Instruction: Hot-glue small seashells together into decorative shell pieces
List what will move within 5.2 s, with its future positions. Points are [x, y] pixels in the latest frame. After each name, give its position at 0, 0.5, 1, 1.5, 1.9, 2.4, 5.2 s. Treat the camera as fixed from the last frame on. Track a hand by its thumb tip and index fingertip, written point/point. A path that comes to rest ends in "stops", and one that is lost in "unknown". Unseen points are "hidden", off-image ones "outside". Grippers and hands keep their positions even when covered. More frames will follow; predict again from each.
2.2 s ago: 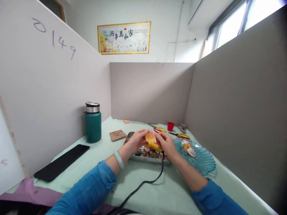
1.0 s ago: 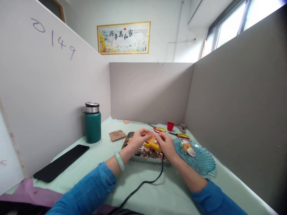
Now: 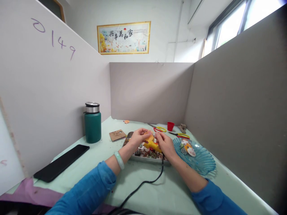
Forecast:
orange seashell piece: [150, 137] [150, 137] [150, 137] [149, 137] [149, 137] [150, 138] [129, 97]
left hand: [152, 135]/[149, 133] [153, 136]/[151, 133] [151, 131]/[152, 134] [150, 131]/[150, 134] [149, 131]/[149, 134] [151, 133]/[151, 134] [129, 94]/[129, 94]

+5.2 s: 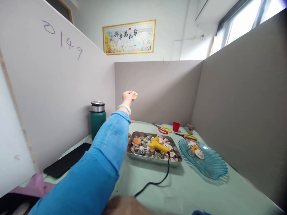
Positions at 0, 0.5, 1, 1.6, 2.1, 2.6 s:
orange seashell piece: [135, 96] [146, 107] [149, 115] [154, 132] [155, 132] hidden
left hand: [135, 92]/[135, 93] [146, 104]/[146, 104] [157, 119]/[156, 116] [158, 126]/[159, 127] [157, 126]/[159, 126] [191, 144]/[191, 142]

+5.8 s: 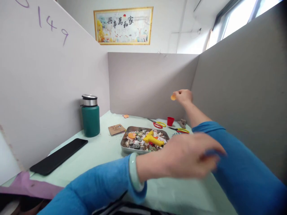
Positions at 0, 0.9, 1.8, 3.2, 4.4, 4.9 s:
orange seashell piece: [174, 97] [148, 114] [150, 131] [150, 133] [137, 123] [139, 123]
yellow hot glue gun: [152, 139] [152, 139] [152, 139] [152, 139] [152, 138] [161, 120]
left hand: [218, 165]/[219, 157] [164, 121]/[163, 120] [151, 126]/[151, 125] [153, 129]/[154, 128] [145, 122]/[143, 122] [146, 122]/[142, 122]
right hand: [175, 93]/[176, 95] [150, 114]/[149, 117] [155, 126]/[152, 128] [156, 130]/[156, 134] [155, 143]/[154, 138] [159, 126]/[159, 126]

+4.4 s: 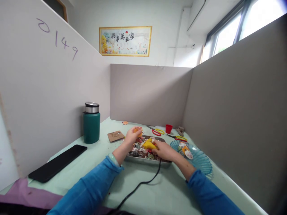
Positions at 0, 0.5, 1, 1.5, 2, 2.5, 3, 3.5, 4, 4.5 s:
yellow hot glue gun: [150, 145] [159, 128] [159, 129] [155, 134] stops
right hand: [153, 150]/[153, 145] [157, 134]/[157, 134] [156, 136]/[155, 139] [154, 142]/[152, 140] stops

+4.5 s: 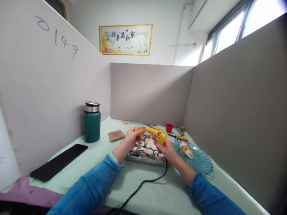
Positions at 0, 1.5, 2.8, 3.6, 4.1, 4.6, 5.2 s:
left hand: [145, 130]/[144, 130] [145, 131]/[144, 131] [141, 126]/[139, 126] stops

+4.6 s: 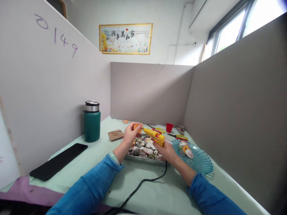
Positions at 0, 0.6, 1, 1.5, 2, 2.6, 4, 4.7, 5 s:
orange seashell piece: [138, 128] [137, 127] [137, 127] [138, 128] [139, 128] [140, 128] [140, 129] [148, 136] [149, 136]
yellow hot glue gun: [155, 136] [155, 136] [155, 136] [156, 135] [156, 134] [155, 135] [154, 144] [153, 149] [153, 149]
left hand: [141, 125]/[140, 125] [141, 125]/[139, 125] [141, 126]/[140, 125] [143, 127]/[142, 127] [143, 128]/[143, 128] [143, 129]/[143, 128] [144, 127]/[142, 127] [151, 134]/[149, 133] [151, 136]/[151, 132]
right hand: [154, 142]/[153, 142] [154, 143]/[154, 143] [154, 143]/[154, 143] [156, 142]/[155, 142] [155, 142]/[154, 141] [155, 142]/[154, 141] [154, 148]/[158, 146] [154, 138]/[154, 141] [156, 138]/[155, 140]

